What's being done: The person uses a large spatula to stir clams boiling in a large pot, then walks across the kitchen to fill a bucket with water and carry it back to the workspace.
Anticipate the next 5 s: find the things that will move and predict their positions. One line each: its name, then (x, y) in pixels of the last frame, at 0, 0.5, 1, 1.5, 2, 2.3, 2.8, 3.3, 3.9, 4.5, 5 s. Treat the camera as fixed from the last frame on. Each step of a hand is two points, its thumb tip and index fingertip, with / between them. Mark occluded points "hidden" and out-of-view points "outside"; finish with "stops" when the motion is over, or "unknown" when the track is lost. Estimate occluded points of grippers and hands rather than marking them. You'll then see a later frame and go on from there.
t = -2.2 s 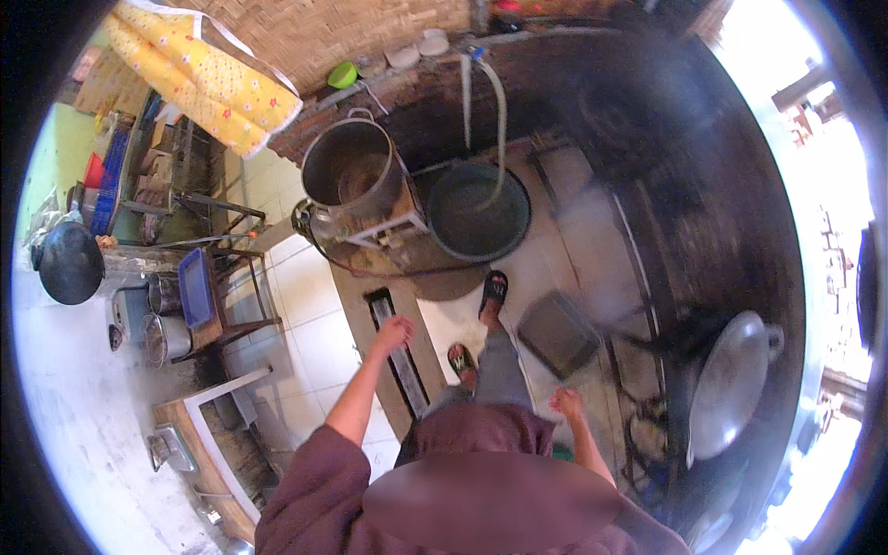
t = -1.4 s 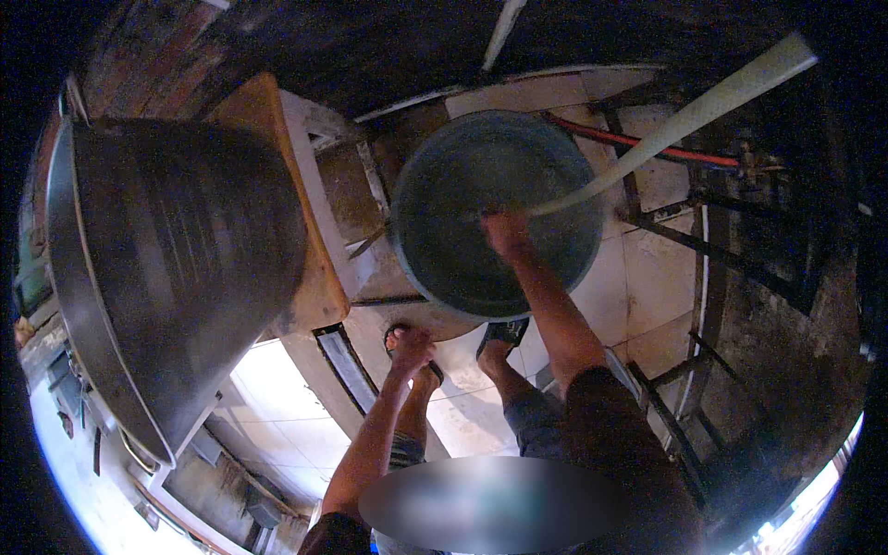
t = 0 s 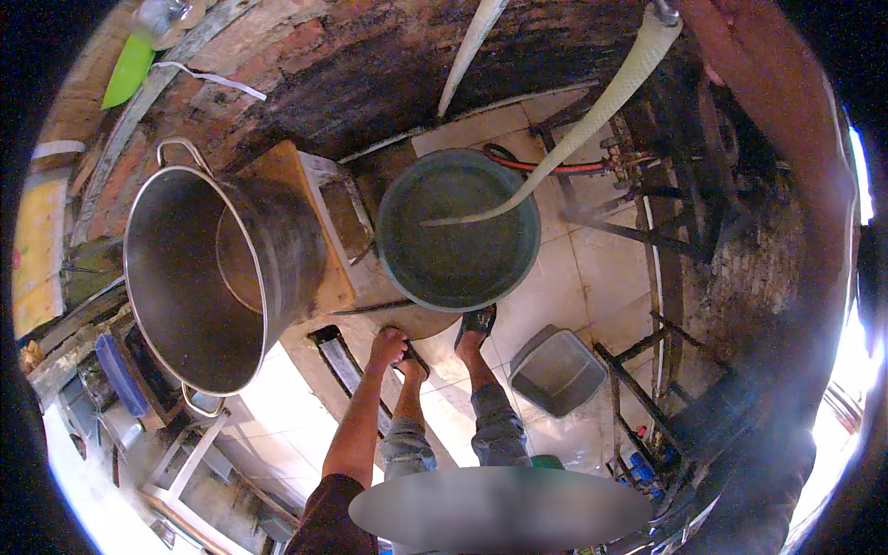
round gray-green plastic basin: (458, 230) (458, 230) (455, 229) (458, 263) (457, 330) (457, 363) (463, 404) (476, 417) (487, 439) (498, 435) (498, 435)
left hand: (405, 334)/(405, 337) (400, 303)/(397, 302) (396, 267)/(386, 260) (395, 304)/(387, 293) (388, 371)/(393, 357) (400, 393)/(402, 385) (410, 410)/(408, 404) (418, 418)/(425, 410) (459, 450)/(450, 444) (473, 491)/(468, 480) (398, 486)/(393, 477)
right hand: (645, 14)/(683, 13) (646, 133)/(614, 170) (509, 271)/(513, 269) (512, 302)/(515, 300) (489, 375)/(494, 374) (483, 402)/(485, 400) (478, 450)/(478, 446) (471, 468)/(469, 465) (485, 477)/(481, 476) (373, 504)/(366, 498) (312, 507)/(312, 502)

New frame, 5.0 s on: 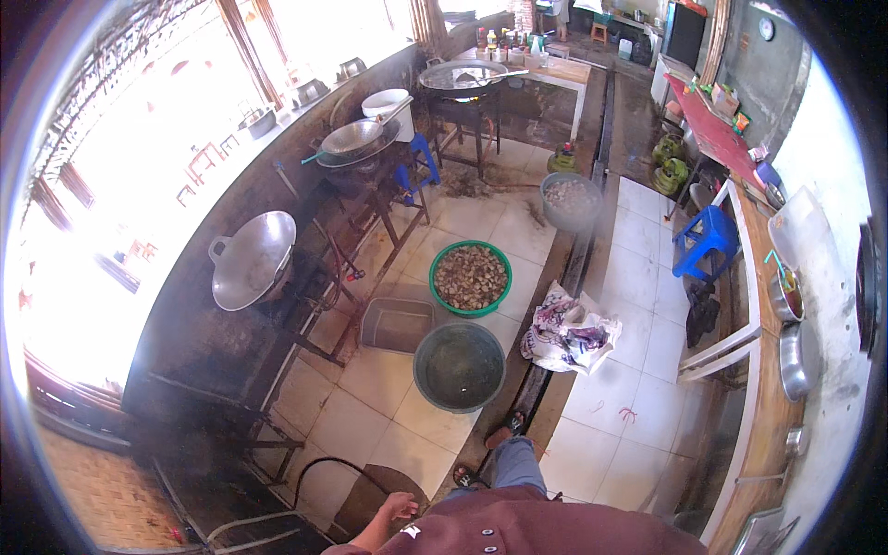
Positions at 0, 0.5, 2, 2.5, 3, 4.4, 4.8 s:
left hand: (412, 494)/(415, 496) (425, 443)/(427, 445) (483, 279)/(485, 285) (483, 232)/(484, 240) (483, 172)/(485, 179) (448, 175)/(452, 180) (456, 168)/(458, 176)
right hand: (556, 504)/(560, 501) (585, 429)/(582, 432) (611, 302)/(606, 305) (599, 290)/(598, 296) (594, 170)/(593, 175) (537, 73)/(536, 78) (521, 73)/(523, 79)

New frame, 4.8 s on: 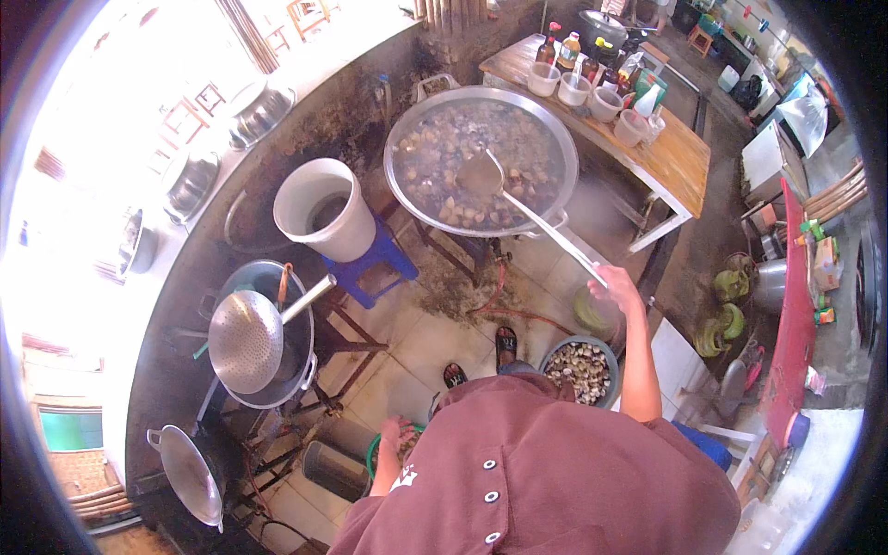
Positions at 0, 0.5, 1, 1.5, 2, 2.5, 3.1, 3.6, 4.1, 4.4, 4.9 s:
long-handled metal spatula: (536, 219) (514, 223) (507, 231) (520, 191) (547, 204) (514, 189) (507, 159) (494, 163) (479, 201) stops
left hand: (399, 415)/(404, 415) (421, 373)/(422, 373) (448, 372)/(447, 372) (425, 369)/(427, 371) (417, 366)/(421, 366) (411, 371)/(416, 372) (417, 389)/(421, 388) (432, 398)/(432, 396) (456, 323)/(455, 329) outside outside
right hand: (597, 266)/(594, 276) (543, 269)/(544, 278) (537, 284)/(536, 298) (547, 247)/(556, 257) (587, 261)/(588, 271) (535, 231)/(536, 242) (534, 191)/(523, 198) (512, 198)/(510, 209) (517, 242)/(519, 256) (515, 248)/(516, 262) (518, 244)/(514, 253)

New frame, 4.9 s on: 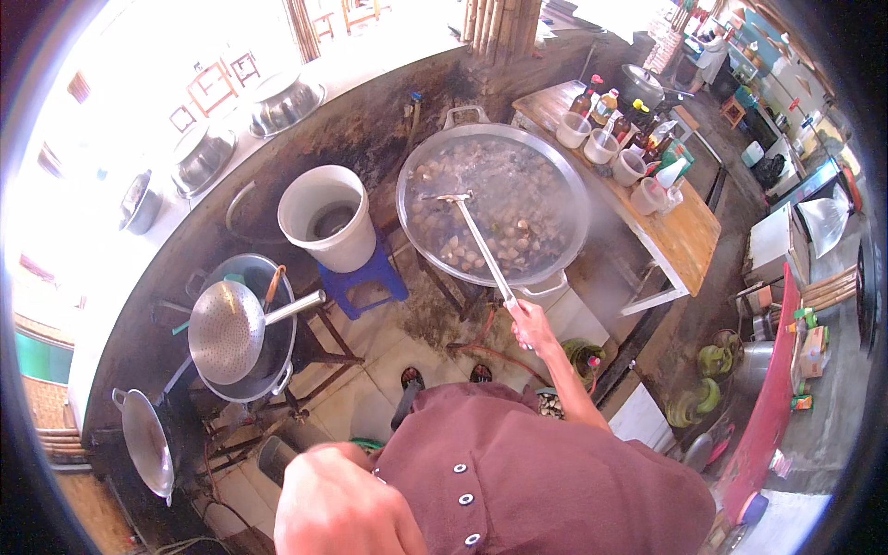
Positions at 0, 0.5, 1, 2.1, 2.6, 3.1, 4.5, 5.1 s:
long-handled metal spatula: (486, 253) (491, 220) (500, 193) (507, 251) (574, 284) (563, 286) (542, 267) (545, 268)
left hand: outside (390, 418)/(391, 415) (369, 441)/(373, 442) (380, 430)/(380, 426) (379, 406)/(381, 403) (382, 393)/(383, 390) (387, 428)/(385, 416) (380, 399)/(386, 398)
right hand: (512, 304)/(506, 310) (505, 272)/(505, 277) (505, 233)/(500, 240) (550, 309)/(552, 300) (606, 357)/(607, 350) (581, 352)/(580, 349) (570, 329)/(564, 325) (574, 353)/(563, 354)

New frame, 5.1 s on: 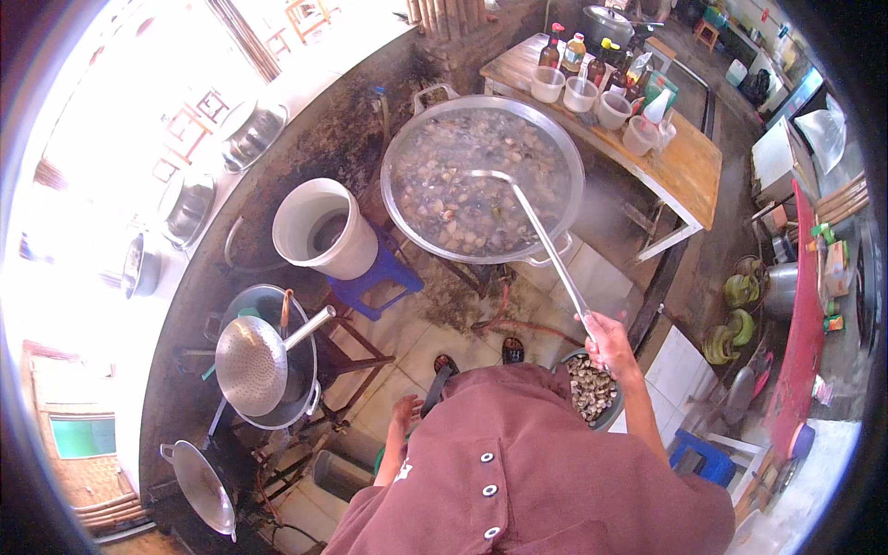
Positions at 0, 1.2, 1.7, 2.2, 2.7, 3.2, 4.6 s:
long-handled metal spatula: (542, 237) (543, 268) (544, 243) (547, 238) (511, 229) (533, 228) (534, 233)
left hand: (413, 396)/(418, 394) (420, 410)/(420, 402) (414, 406)/(419, 402) (418, 406)/(421, 402) (418, 402)/(420, 398) (428, 417)/(427, 407) (429, 421)/(424, 397)
right hand: (590, 320)/(579, 322) (576, 323)/(562, 333) (568, 303)/(556, 308) (576, 306)/(564, 311) (550, 301)/(548, 311) (566, 303)/(561, 310) (565, 311)/(567, 302)

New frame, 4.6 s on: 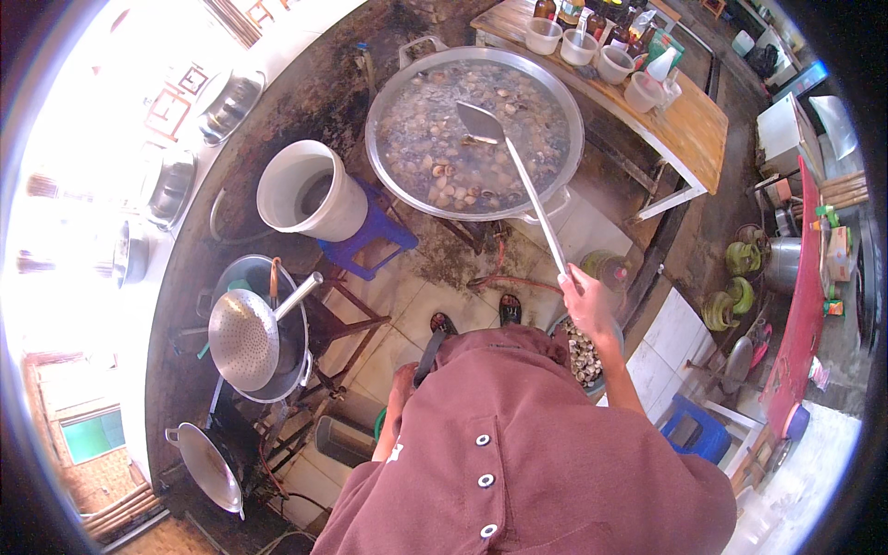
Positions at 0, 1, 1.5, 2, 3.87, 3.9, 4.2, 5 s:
long-handled metal spatula: (529, 190) (566, 147) (533, 146) (476, 109) (577, 201) (576, 196) (572, 180) (555, 207)
left hand: (425, 384)/(420, 360) (421, 375)/(415, 364) (429, 381)/(423, 373) (427, 383)/(423, 379) (417, 359)/(423, 356) (417, 358)/(424, 355) stops
right hand: (563, 275)/(565, 264) (571, 202)/(571, 204) (552, 204)/(560, 192) (503, 157)/(509, 142) (600, 289)/(606, 280) (596, 290)/(601, 282) (576, 284)/(580, 294) (561, 293)/(566, 301)

